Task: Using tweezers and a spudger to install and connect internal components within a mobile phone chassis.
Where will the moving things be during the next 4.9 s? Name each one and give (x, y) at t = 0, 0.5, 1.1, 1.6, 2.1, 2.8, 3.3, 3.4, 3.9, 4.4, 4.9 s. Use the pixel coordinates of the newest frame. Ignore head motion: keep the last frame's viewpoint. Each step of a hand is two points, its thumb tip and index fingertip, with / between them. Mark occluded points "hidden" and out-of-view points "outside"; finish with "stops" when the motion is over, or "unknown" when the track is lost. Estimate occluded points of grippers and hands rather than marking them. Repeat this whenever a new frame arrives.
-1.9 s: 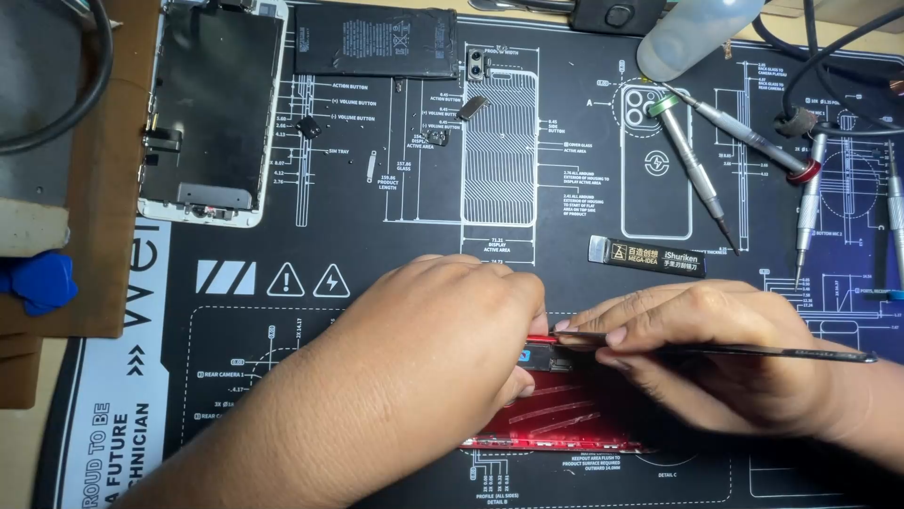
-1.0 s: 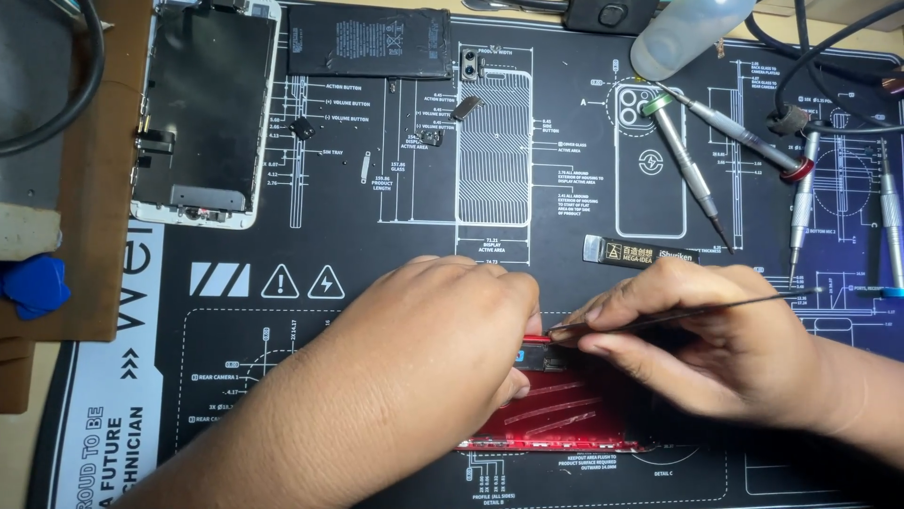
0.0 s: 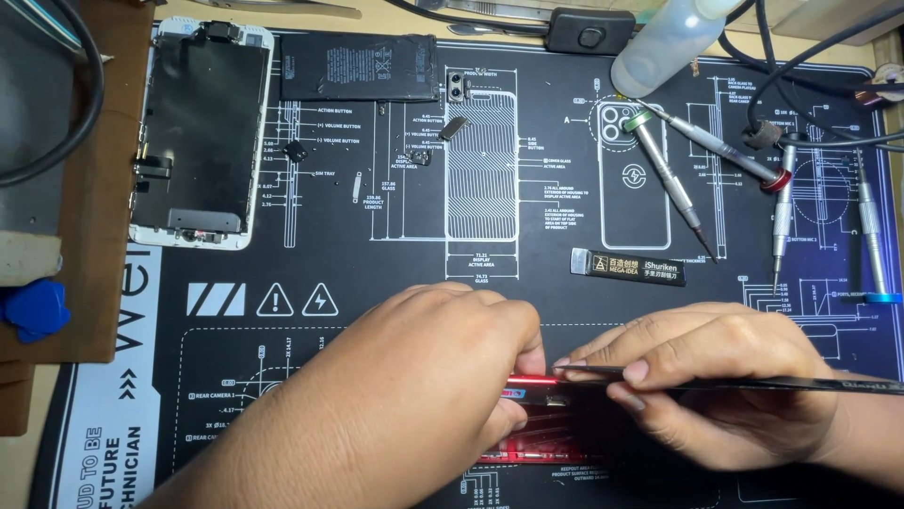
black tweezers: (732, 382) (733, 417) (739, 415) (740, 424) (697, 419) (671, 373) (671, 375) (672, 384) (666, 392) stops
red phone chassis: (544, 418) (543, 418) (545, 422) (539, 420) (529, 419) stops
phone logic board: (537, 394) (533, 388) (533, 396) (536, 391) (526, 383) (515, 380) stops
left hand: (512, 416)/(520, 381) (510, 414)/(511, 369) (517, 422)/(509, 380) (511, 388)/(510, 375) (504, 386)/(504, 366) (501, 406)/(494, 361) (488, 399)/(492, 361) (485, 399)/(492, 360) (488, 396)/(484, 359) stops
right hand: (620, 395)/(630, 377) (618, 407)/(618, 382) (621, 407)/(635, 386) (599, 412)/(626, 393) (581, 405)/(587, 390) (562, 390)/(574, 367) (569, 391)/(579, 364) (571, 393)/(580, 370) (566, 397)/(571, 373) (569, 398)/(568, 375) (578, 406)/(578, 374)

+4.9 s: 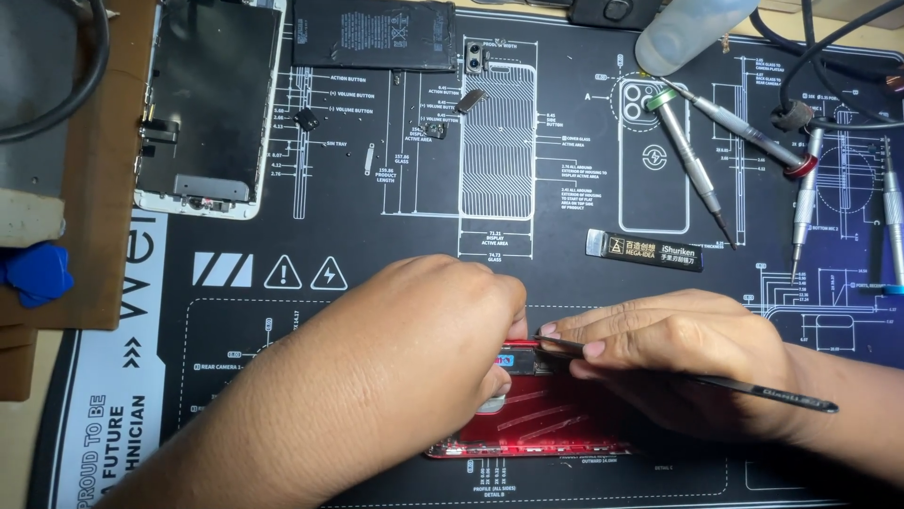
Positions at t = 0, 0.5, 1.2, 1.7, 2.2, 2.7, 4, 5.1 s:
black tweezers: (686, 375) (684, 373) (666, 322) (665, 312) (656, 292) (708, 336) (681, 434) (672, 392)
red phone chassis: (535, 399) (534, 398) (535, 400) (535, 399) (534, 400) (536, 402) (535, 403) (558, 418)
small red SIM tray: hidden hidden hidden hidden hidden hidden (536, 350) (528, 315)
phone logic board: (523, 361) (521, 362) (523, 361) (522, 362) (521, 363) (526, 368) (536, 373) (539, 372)
left hand: (500, 379)/(488, 343) (494, 375)/(487, 344) (498, 380)/(485, 346) (501, 378)/(486, 348) (504, 380)/(491, 348) (501, 387)/(507, 351) (521, 348)/(508, 359) (525, 309)/(497, 317)
right hand: (593, 388)/(595, 355) (596, 388)/(588, 357) (579, 357)/(570, 327) (583, 353)/(573, 326) (579, 343)/(576, 323) (599, 362)/(613, 336) (602, 408)/(592, 377) (628, 379)/(585, 343)

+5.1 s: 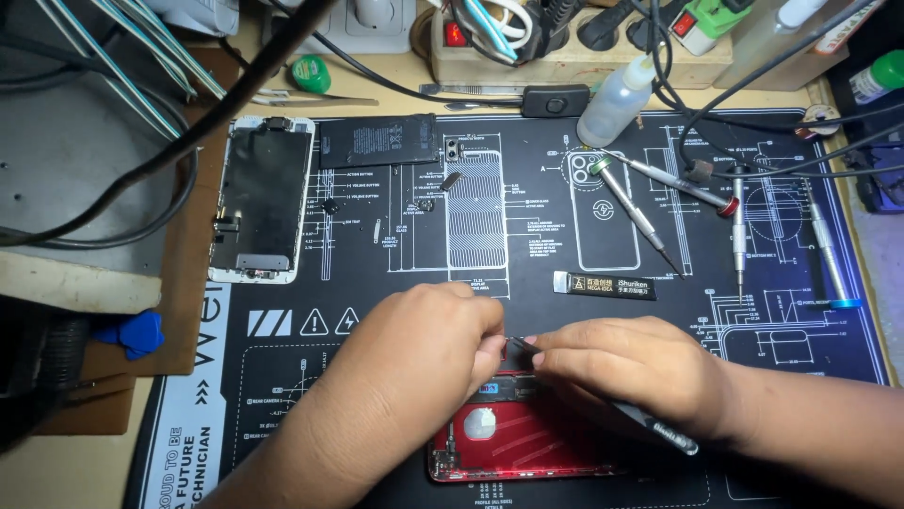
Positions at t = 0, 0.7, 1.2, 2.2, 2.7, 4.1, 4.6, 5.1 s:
black tweezers: (605, 396) (678, 378) (688, 422) (688, 358) (696, 349) stops
red phone chassis: (523, 426) (530, 439) (530, 439) (530, 439) (530, 439) (541, 438) (545, 438) (532, 410)
small red SIM tray: (503, 348) (487, 298) (504, 163) stops
phone logic board: (503, 387) (509, 401) (509, 401) (509, 401) (509, 401) (520, 401) (514, 393) (507, 385)
left hand: (499, 342)/(478, 351) (477, 281)/(462, 288) (472, 151)/(487, 160) (607, 349)/(607, 346) (631, 413)/(622, 411) (490, 369)/(487, 381) outside/(520, 389) (514, 474)/(514, 361)
right hand: (571, 388)/(537, 362) (587, 369)/(595, 349) (607, 413)/(601, 390) (599, 337)/(608, 332) (599, 332)/(608, 325) (783, 371)/(746, 361) (757, 313)/(763, 312) (608, 334)/(607, 291)

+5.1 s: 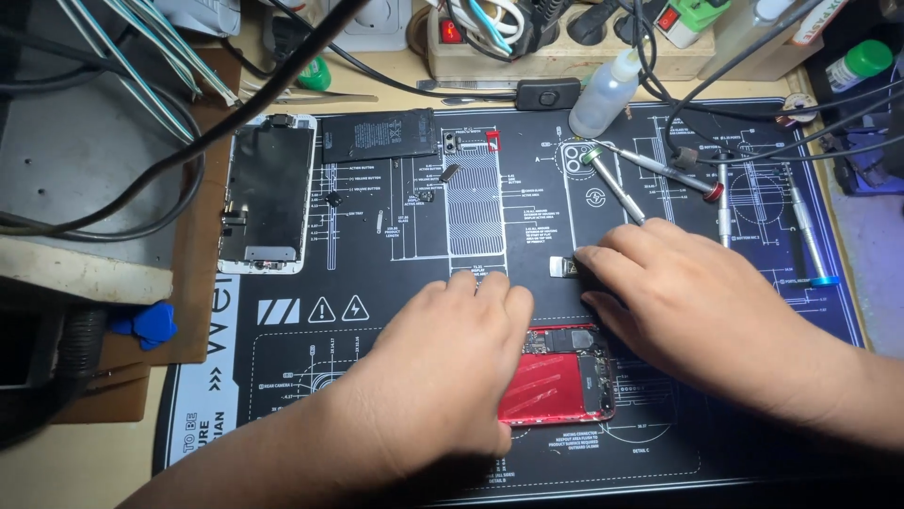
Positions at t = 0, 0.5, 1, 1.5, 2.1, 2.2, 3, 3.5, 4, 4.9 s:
phone logic board: (498, 351) (492, 344) (517, 341) (520, 341) (524, 341) (522, 340) (523, 339) (486, 343) (486, 343) (520, 340)
left hand: (507, 436)/(504, 331) (448, 339)/(463, 341) (443, 359)/(483, 369) (452, 365)/(484, 372) (459, 355)/(488, 365) (457, 355)/(492, 361) (462, 351)/(490, 366) (417, 328)/(436, 341) (409, 319)/(433, 337) (474, 330)/(481, 337)
right hand: (592, 304)/(589, 264) (564, 333)/(542, 339) (575, 330)/(526, 336) (581, 338)/(528, 341) (576, 354)/(526, 342) (579, 365)/(524, 338) (582, 359)/(527, 339) (583, 374)/(526, 338) (584, 376)/(526, 338) (580, 392)/(526, 335)

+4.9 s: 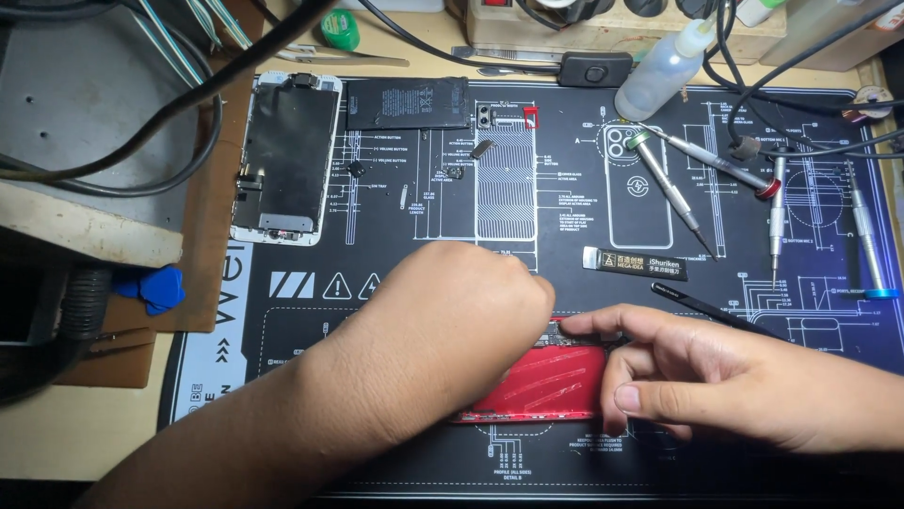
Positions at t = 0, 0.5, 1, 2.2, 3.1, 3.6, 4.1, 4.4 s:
phone logic board: (551, 334) hidden hidden (513, 339) (528, 333) (532, 327) (522, 323) (530, 302)
left hand: (501, 319)/(508, 327) (505, 332)/(515, 349) (505, 332)/(516, 352) (465, 371)/(489, 319) (518, 337)/(508, 313) (520, 341)/(508, 311) (518, 337)/(511, 310) (529, 309)/(518, 285)
right hand: (618, 395)/(555, 328) (596, 381)/(560, 343) (591, 368)/(562, 353) (552, 350)/(548, 318) (555, 347)/(550, 311) (560, 341)/(551, 306) (561, 335)/(548, 300) (565, 320)/(559, 281)

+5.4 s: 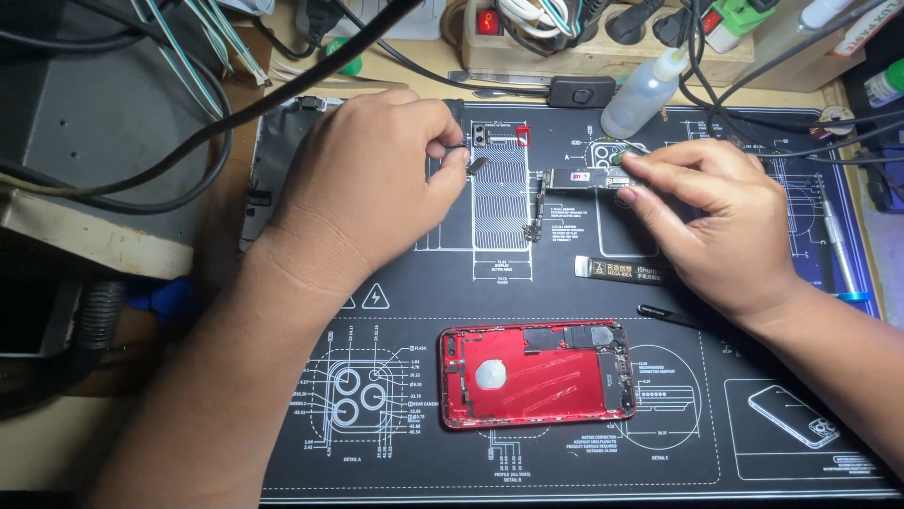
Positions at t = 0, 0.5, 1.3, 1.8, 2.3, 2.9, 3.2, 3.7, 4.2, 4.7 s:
phone logic board: (585, 178) (583, 160) (560, 167) (561, 166) (559, 165) (558, 166) (558, 166) (550, 158) stops
left hand: (456, 158)/(449, 155) (459, 166)/(456, 154) (521, 243)/(545, 128) (519, 243)/(536, 111) (519, 250)/(536, 128) (511, 247)/(536, 125) (506, 250)/(537, 125) (506, 255)/(492, 191) stops
right hand: (625, 189)/(628, 161) (625, 161)/(627, 153) (592, 175)/(592, 161) (598, 173)/(591, 164) (621, 181)/(621, 168) (606, 176)/(608, 161) (599, 177)/(611, 145) (573, 166)/(574, 150) (573, 164)/(575, 144) (579, 166)/(578, 138)

